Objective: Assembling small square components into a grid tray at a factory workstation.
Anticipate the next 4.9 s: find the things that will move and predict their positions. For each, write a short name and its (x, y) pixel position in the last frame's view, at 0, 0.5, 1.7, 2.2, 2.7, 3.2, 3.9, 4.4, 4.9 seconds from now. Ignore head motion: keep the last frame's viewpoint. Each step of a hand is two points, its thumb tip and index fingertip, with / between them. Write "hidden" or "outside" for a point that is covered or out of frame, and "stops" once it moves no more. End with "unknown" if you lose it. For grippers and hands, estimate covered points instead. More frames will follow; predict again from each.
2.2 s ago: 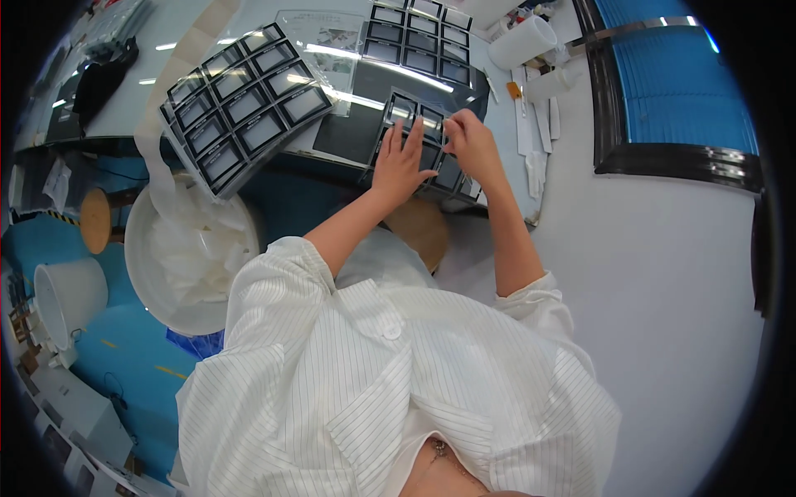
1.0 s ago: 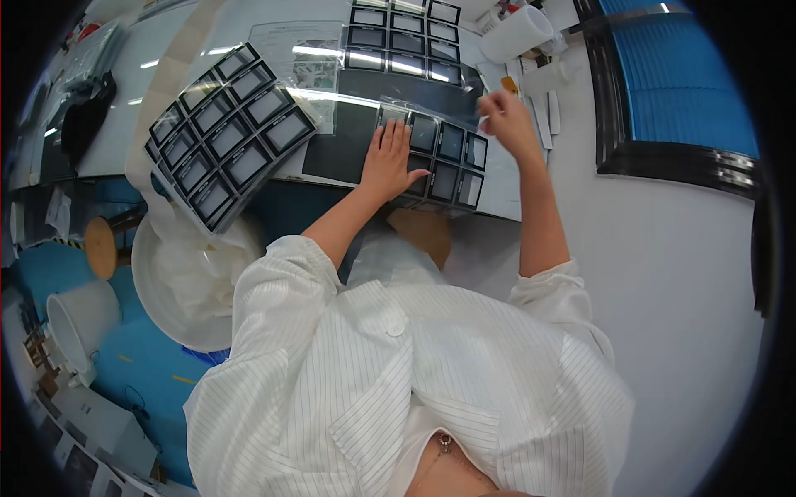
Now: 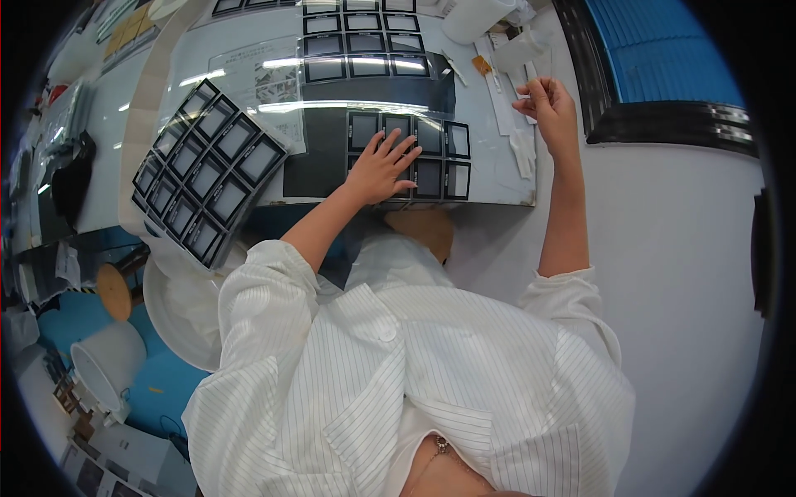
clear sheet printed with black frames: (410, 158) (405, 158) (196, 380) (196, 380) (196, 380) (196, 380) (417, 148) (415, 148) (400, 150)
thin clear plastic strip: (498, 104) (482, 83) (222, 428) hidden hidden hidden hidden hidden hidden
left hand: (415, 184)/(419, 149) (442, 210)/(455, 177) (310, 294)/(290, 279) (297, 316)/(276, 306) (318, 292)/(313, 285) (349, 141)/(347, 126) (361, 127)/(351, 119) (359, 116)/(359, 115) (336, 107)/(341, 116)
right hand: (532, 82)/(526, 85) (498, 60)/(492, 64) (211, 426)/(214, 424) (207, 411)/(202, 405) (268, 314)/(266, 313) (405, 101)/(400, 96) (375, 110)/(379, 107) (367, 113)/(366, 105) (367, 117)/(366, 110)

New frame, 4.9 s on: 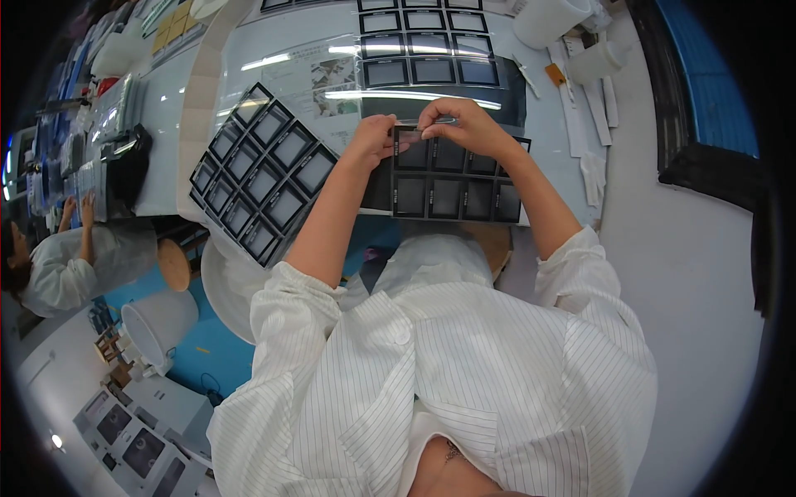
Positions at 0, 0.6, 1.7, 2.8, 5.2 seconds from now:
clear sheet printed with black frames: (459, 178) (450, 175) (439, 174) (422, 190) (430, 165)
thin clear plastic strip: (429, 125) (440, 121) (489, 152) (460, 142) (499, 130)
left hand: (397, 114)/(403, 123) (387, 110)/(377, 117) (380, 108)/(371, 113) (432, 201)/(436, 190) (499, 112)/(494, 103)
right hand: (427, 132)/(426, 125) (443, 122)/(447, 123) (493, 127)/(499, 134) (480, 104)/(471, 113) (507, 172)/(505, 161)

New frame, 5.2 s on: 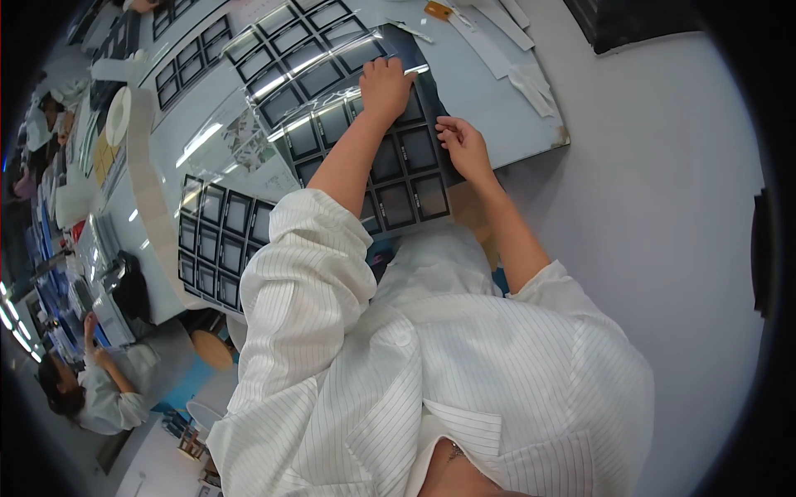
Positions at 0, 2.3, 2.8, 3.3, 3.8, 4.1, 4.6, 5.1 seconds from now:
clear sheet printed with black frames: (369, 162) (381, 158) (380, 157) (396, 108) (388, 143) (382, 158) (321, 63) (312, 58)
thin clear plastic strip: (417, 93) (392, 143) (318, 323) (360, 420) hidden hidden hidden hidden
left hand: (407, 77)/(397, 72) (356, 187)/(355, 186) (319, 327)/(322, 325) (358, 419)/(357, 415) (387, 251)/(394, 249) (403, 216)/(414, 218) (257, 111)/(268, 120) (221, 106)/(237, 105)
right hand: (444, 130)/(438, 120) (439, 130)/(436, 125) (424, 89)/(422, 71) (367, 44)/(364, 39) (362, 74)/(363, 66) (361, 88)/(370, 81) (369, 1)/(370, 5) outside

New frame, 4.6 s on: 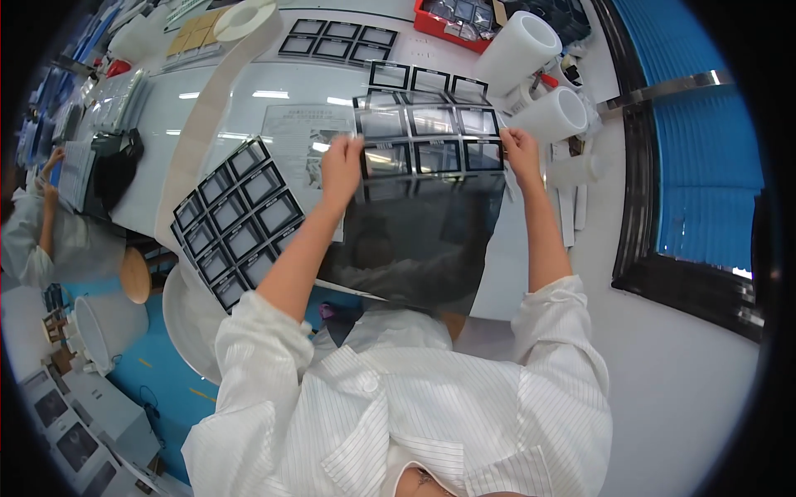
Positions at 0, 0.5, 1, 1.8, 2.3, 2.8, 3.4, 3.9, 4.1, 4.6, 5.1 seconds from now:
clear sheet printed with black frames: (430, 147) (438, 142) (494, 221) (463, 187) (425, 140) (416, 143) (416, 143) (416, 145) (414, 144) (417, 147) (417, 137)
left hand: (362, 143)/(362, 156) (351, 119)/(360, 130) (356, 146)/(339, 147) (375, 214)/(396, 224) (355, 168)/(357, 182) (357, 170)/(342, 184) (359, 173)/(343, 184) (354, 175)/(339, 181) (353, 176)/(338, 181) (361, 151)/(337, 140) (362, 140)/(345, 139)
right hand: (502, 134)/(498, 135) (516, 136)/(506, 136) (587, 208)/(575, 182) (557, 149)/(544, 128) (484, 99)/(485, 106) (467, 105)/(468, 111) (466, 107)/(467, 112) (471, 114)/(476, 120) (470, 114)/(478, 118) (470, 100)/(478, 105) (484, 103)/(484, 101)

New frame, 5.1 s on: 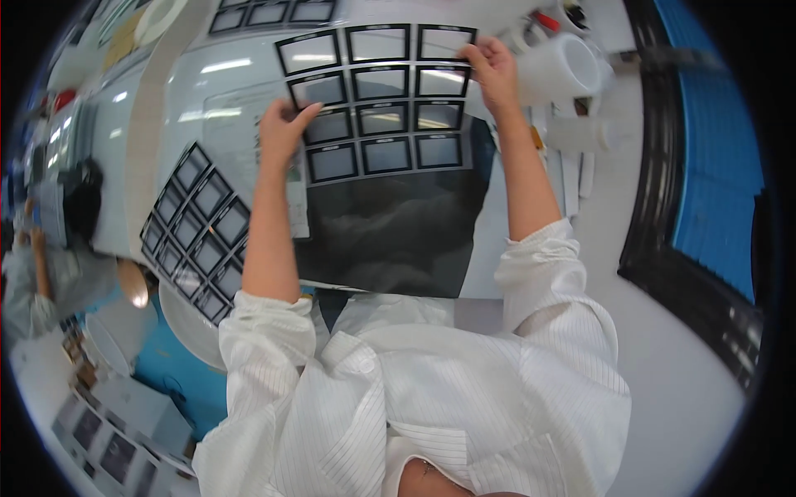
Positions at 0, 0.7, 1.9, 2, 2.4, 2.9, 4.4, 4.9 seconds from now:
clear sheet printed with black frames: (381, 97) (394, 266) (361, 291) (360, 292) (358, 291) (358, 292) (362, 289) (360, 283)
slim silver craft knife: hidden (497, 140) (310, 289) (309, 288) (323, 288) (360, 289) (427, 235) (427, 235)
left hand: (313, 111)/(296, 112) (348, 287)/(349, 281) (316, 291)/(327, 289) (316, 290)/(328, 289) (317, 290)/(328, 293) (317, 291)/(327, 294) (319, 292)/(330, 293) (315, 287)/(325, 288)
right hand: (465, 46)/(465, 43) (501, 155)/(510, 155) (320, 291)/(314, 287) (319, 290)/(313, 286) (331, 290)/(326, 286) (372, 293)/(368, 289) (410, 250)/(422, 238) (409, 248)/(420, 240)

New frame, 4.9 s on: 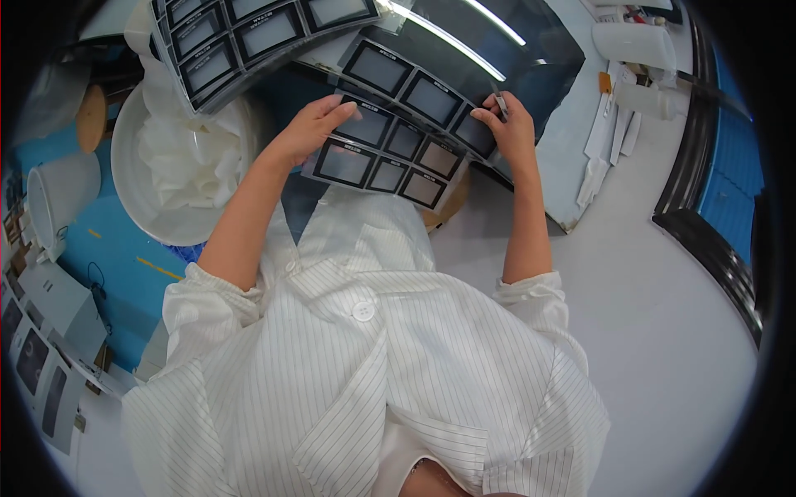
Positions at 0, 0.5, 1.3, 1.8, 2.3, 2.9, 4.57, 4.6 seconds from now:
clear sheet printed with black frames: (405, 127) (405, 122) (405, 121) (408, 118) (440, 104) (438, 114) (421, 125) (421, 125)
slim silver craft knife: (500, 104) (502, 108) (483, 97) (500, 100) (542, 53) (503, 200) hidden hidden
left hand: (353, 105)/(357, 118) (343, 105)/(343, 98) (344, 100)/(342, 94) (341, 108)/(343, 103) (377, 81)/(376, 98) (370, 107)/(370, 119) (350, 129)/(347, 135) (350, 129)/(347, 135)
right hand: (475, 111)/(489, 109) (474, 113)/(487, 109) (461, 118)/(480, 112) (485, 105)/(495, 110) (509, 62)/(524, 70) (483, 197)/(482, 209) (469, 154)/(466, 147) (468, 154)/(465, 147)

